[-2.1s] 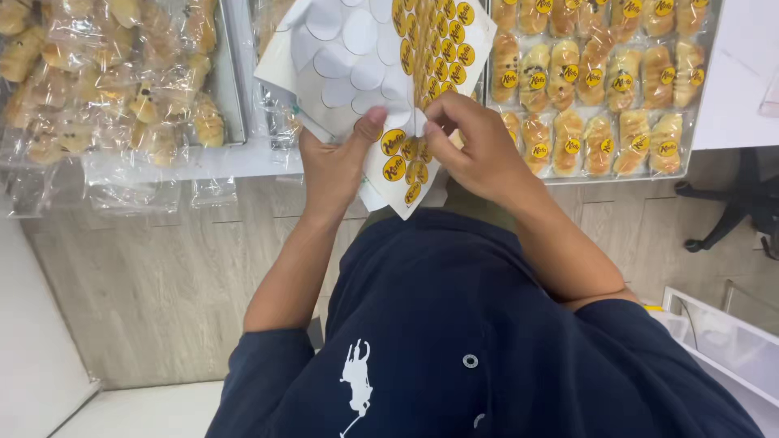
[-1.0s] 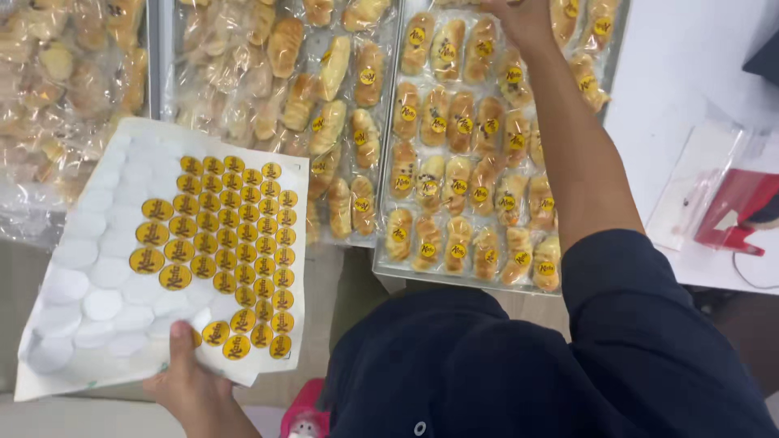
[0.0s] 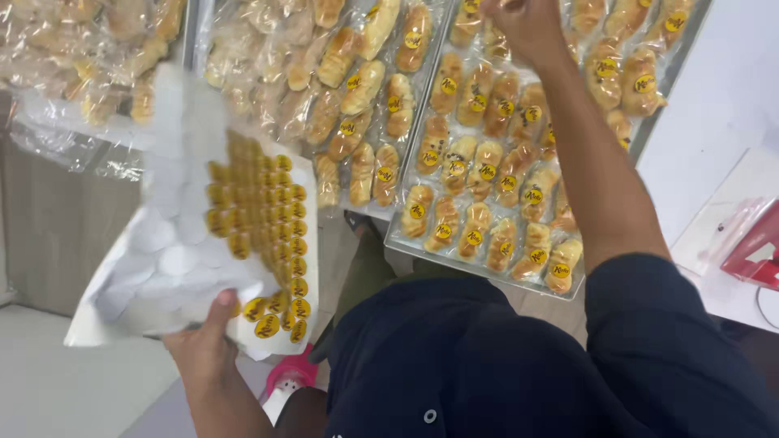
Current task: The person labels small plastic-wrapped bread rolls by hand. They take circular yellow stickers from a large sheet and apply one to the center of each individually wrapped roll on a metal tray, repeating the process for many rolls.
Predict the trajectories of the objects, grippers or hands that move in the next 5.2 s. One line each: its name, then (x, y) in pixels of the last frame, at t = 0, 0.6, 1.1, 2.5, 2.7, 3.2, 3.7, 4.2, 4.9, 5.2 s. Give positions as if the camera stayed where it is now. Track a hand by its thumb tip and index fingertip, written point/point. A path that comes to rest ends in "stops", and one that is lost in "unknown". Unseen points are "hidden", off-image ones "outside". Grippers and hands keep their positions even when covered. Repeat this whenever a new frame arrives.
sheet of round yellow stickers: (207, 225) (477, 183) (706, 285) (670, 233) stops
wrapped golden bread roll: (386, 174) (386, 174) (386, 174) (386, 174) (387, 192) (412, 204) (560, 238) (573, 270) stops
long wrapped golden bread roll: (362, 174) (362, 174) (362, 174) (362, 174) (362, 174) (388, 191) (431, 195) (492, 217) (471, 213) (425, 205)
left hand: (226, 291)/(172, 268) (254, 192)/(305, 153) (300, 191)/(313, 177) (359, 209)/(375, 217) (363, 228)/(380, 238) (368, 203)/(387, 208) (434, 220)/(412, 199) (496, 239)/(474, 214) (453, 241)/(440, 199) (365, 201)/(390, 180)
right hand: (486, 1)/outside (545, 246)/(575, 199) (735, 284)/(738, 257) (396, 202)/(403, 207) (406, 205)/(410, 210) (435, 232)/(440, 239) (590, 262)/(609, 270) (586, 289)/(609, 269) (484, 245)/(510, 200) (443, 225)/(461, 190)

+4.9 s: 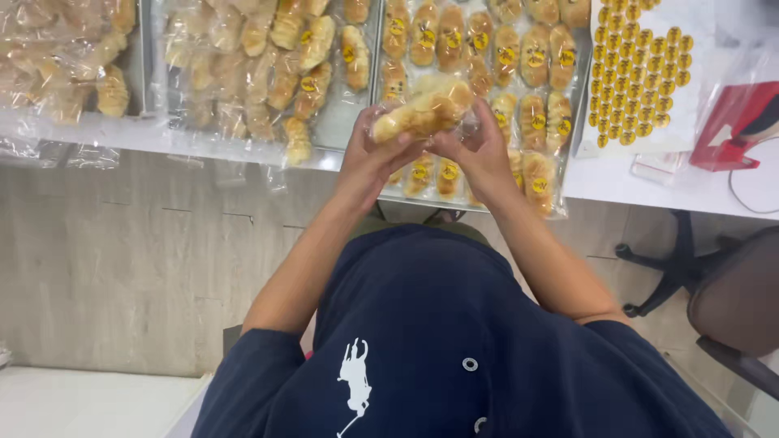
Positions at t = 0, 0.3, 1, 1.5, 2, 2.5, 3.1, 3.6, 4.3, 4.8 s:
long wrapped golden bread roll: (422, 112) (383, 121) (329, 111) (352, 151) (403, 140) (490, 165) (511, 178) (502, 180) stops
left hand: (407, 134)/(391, 105) (312, 97)/(338, 86) (305, 102)/(320, 88) (339, 133)/(370, 142) (380, 118)/(413, 127) (507, 168)/(487, 155) (519, 178)/(494, 155) (459, 170)/(445, 154) (366, 180)/(363, 161) (323, 174)/(322, 153)
right hand: (439, 136)/(456, 92) (400, 133)/(411, 97) (333, 122)/(355, 92) (375, 161)/(383, 126) (615, 153)/(617, 145) (609, 146)/(606, 135) (550, 183)/(562, 173) (653, 112)/(683, 102) (650, 106)/(712, 107) unknown

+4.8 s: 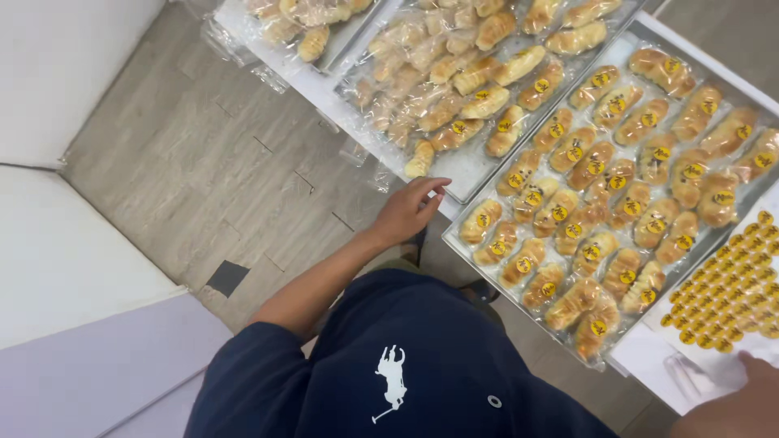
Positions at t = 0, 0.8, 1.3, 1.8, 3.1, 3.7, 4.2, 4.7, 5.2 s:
sheet of round yellow stickers: (745, 284) (747, 288) outside (754, 226) (450, 84) (456, 81) (459, 72) (497, 124) (513, 128)
round yellow sticker: hidden hidden hidden hidden (476, 141) (466, 143) (465, 129) (551, 218) (625, 296)
left hand: (439, 199)/(449, 183) (476, 215)/(487, 199) (521, 221)/(528, 209) (625, 278)/(663, 267) (478, 152)/(483, 122) (463, 151)/(463, 127) (462, 148)/(466, 131) (464, 161)/(460, 179) (461, 130)/(472, 125)

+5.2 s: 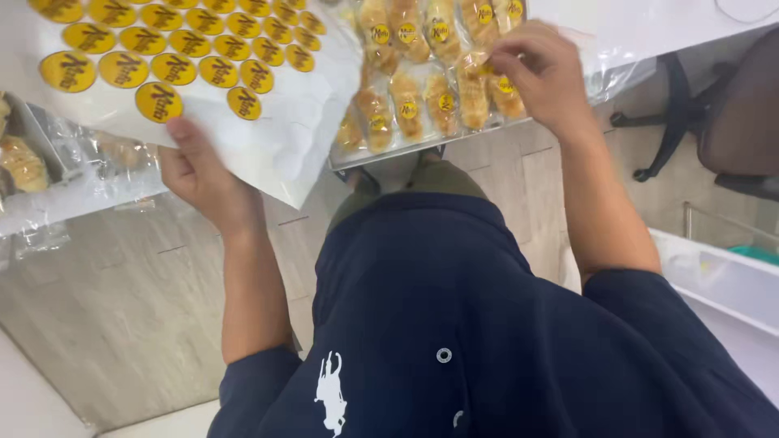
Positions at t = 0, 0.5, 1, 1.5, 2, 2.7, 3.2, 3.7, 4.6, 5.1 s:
sheet of round yellow stickers: (201, 71) (248, 117) (230, 116) (125, 61) outside outside outside outside stops
wrapped browned bread roll: (229, 82) (229, 82) (229, 82) (229, 82) (229, 82) (229, 82) hidden hidden (418, 105) (418, 98)
wrapped pale bread roll: (207, 23) (207, 23) (207, 23) (207, 23) (207, 23) (207, 23) hidden hidden hidden (227, 56)
round yellow sticker: (489, 66) hidden hidden hidden (475, 94) stops
round yellow sticker: (243, 103) (279, 127) (300, 125) (278, 122) (258, 119) hidden hidden (435, 33) hidden hidden
left hand: (177, 126)/(190, 100) (232, 161)/(238, 137) (275, 169)/(275, 149) (188, 172)/(192, 159) outside (386, 83)/(398, 59) unknown
right hand: (493, 55)/(488, 60) (477, 85)/(476, 82) (367, 136)/(350, 113) (229, 158)/(230, 153) (253, 129)/(257, 109) outside outside (446, 26)/(431, 27) (430, 113)/(436, 55) (405, 107)/(418, 58)

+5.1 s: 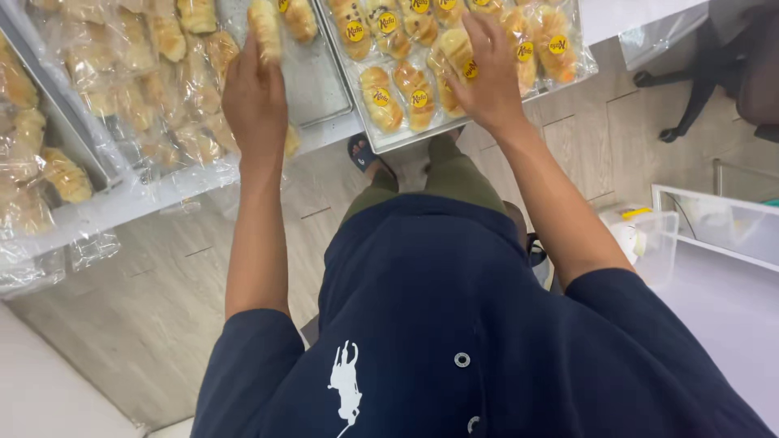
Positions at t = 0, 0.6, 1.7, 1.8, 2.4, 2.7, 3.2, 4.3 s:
wrapped pale ridged bread roll: (270, 126) (270, 126) (324, 109) (306, 128) (308, 121) (275, 135) (267, 156) (385, 99)
wrapped browned bread roll: (458, 61) (474, 56) stops
wrapped pale bread roll: (264, 29) (426, 60) (429, 78) stops
round yellow sticker: hidden (506, 7) (389, 73) (373, 88) (331, 146) (321, 144) (273, 161) (388, 99)
left hand: (274, 59)/(256, 32) (450, 82)/(440, 68) (288, 136)/(292, 116) (255, 130)/(239, 100) (232, 93)/(263, 42) (197, 146)/(207, 71) (201, 179)/(203, 98) (387, 93)/(362, 93)
right hand: (445, 71)/(463, 12) (502, 18)/outside (396, 70)/(399, 55) (383, 81)/(387, 69) (343, 145)/(353, 134) (328, 142)/(340, 130) (288, 159)/(306, 133) (434, 125)/(416, 86)

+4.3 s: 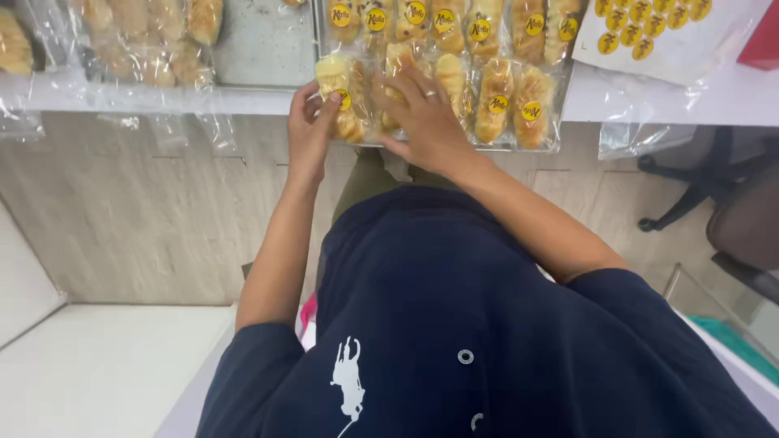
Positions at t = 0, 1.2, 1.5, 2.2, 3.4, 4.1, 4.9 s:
wrapped pale ridged bread roll: (342, 97) (325, 87) (310, 80) (306, 67) (373, 100) stops
wrapped light golden bread roll: outside outside outside outside outside (308, 40) hidden
round yellow sticker: (341, 100) (319, 87) (303, 78) (304, 80) (364, 94) stops
left hand: (338, 94)/(322, 83) (315, 77)/(313, 48) (297, 69)/(303, 40) (303, 68)/(292, 35) outside (307, 64)/outside (304, 66)/(273, 26)
right hand: (378, 142)/(372, 98) (338, 85)/(342, 76) (333, 75)/(339, 62) (314, 81)/(338, 41) (408, 119)/(400, 105) (535, 135)/(545, 118) (618, 68)/(644, 32)

